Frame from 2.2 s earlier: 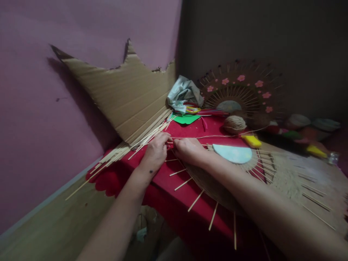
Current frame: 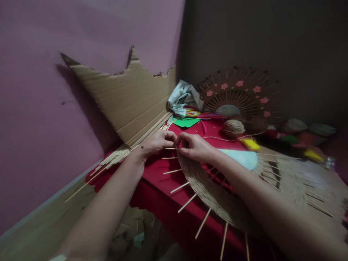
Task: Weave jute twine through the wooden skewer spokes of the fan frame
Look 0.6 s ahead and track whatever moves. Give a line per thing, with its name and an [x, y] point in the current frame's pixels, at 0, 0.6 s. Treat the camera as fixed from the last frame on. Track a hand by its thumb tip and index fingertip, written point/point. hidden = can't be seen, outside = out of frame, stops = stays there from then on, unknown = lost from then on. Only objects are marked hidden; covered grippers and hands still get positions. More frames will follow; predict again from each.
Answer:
jute twine strand: [207, 138] [222, 137]
left hand: [177, 146]/[179, 146] [175, 139]/[172, 144]
right hand: [180, 150]/[176, 147] [186, 138]/[183, 139]

